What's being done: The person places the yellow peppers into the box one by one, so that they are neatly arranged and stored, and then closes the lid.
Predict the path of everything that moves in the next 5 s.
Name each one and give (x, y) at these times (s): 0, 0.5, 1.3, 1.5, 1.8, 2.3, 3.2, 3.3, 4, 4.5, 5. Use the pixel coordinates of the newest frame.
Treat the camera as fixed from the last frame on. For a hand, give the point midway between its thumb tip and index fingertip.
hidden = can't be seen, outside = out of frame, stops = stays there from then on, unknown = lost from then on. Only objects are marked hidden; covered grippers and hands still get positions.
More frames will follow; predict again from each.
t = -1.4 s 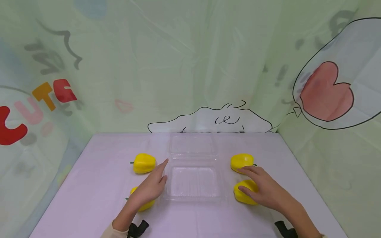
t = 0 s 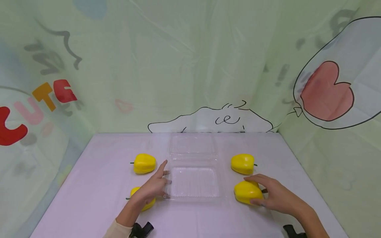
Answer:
yellow bell pepper: (248, 192) (249, 193) (246, 185) (245, 185) (242, 183) (237, 181) (224, 178) (223, 177) (213, 179) (209, 181) (207, 185)
right hand: (254, 191) (254, 191) (252, 184) (252, 184) (249, 182) (245, 180) (232, 177) (230, 177) (220, 178) (217, 180) (215, 183)

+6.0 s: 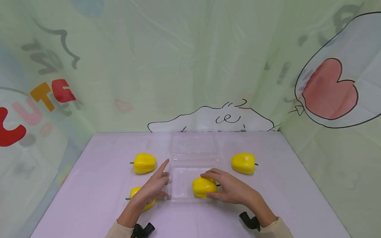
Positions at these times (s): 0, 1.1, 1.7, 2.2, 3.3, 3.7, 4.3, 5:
right hand: (212, 186) (218, 181) (234, 167) (247, 161) (253, 160) stops

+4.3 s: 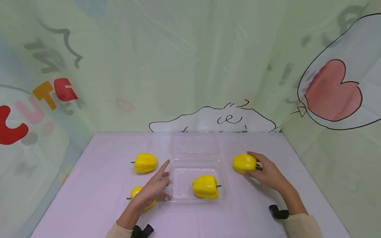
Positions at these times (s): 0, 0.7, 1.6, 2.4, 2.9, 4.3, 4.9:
yellow bell pepper: (245, 164) (244, 164) (243, 162) (235, 160) (230, 159) (216, 160) (212, 161)
right hand: (254, 162) (254, 162) (253, 160) (246, 158) (240, 157) (226, 158) (222, 160)

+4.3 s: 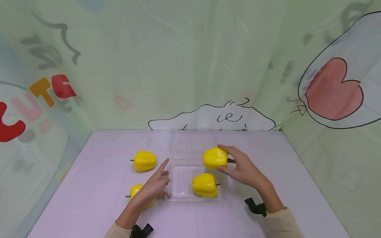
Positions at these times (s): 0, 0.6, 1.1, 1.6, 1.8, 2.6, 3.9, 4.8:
yellow bell pepper: (215, 159) (212, 160) (209, 161) (207, 162) (208, 162) (209, 164) stops
right hand: (226, 157) (222, 158) (218, 160) (217, 160) stops

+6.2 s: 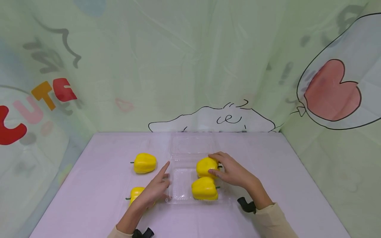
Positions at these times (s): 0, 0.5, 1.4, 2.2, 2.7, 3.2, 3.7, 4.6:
right hand: (217, 163) (216, 166) (217, 166) (217, 166) (217, 166) (217, 167) (217, 166) (226, 163)

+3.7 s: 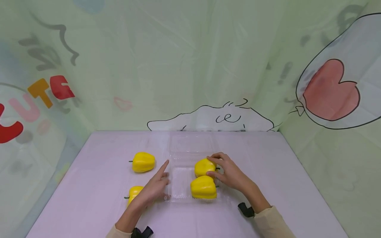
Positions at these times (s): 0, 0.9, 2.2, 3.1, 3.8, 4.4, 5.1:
left hand: (177, 169) (178, 170) (177, 170) (177, 170) (172, 167) (158, 183) (152, 194)
right hand: (216, 166) (225, 162) (230, 175) stops

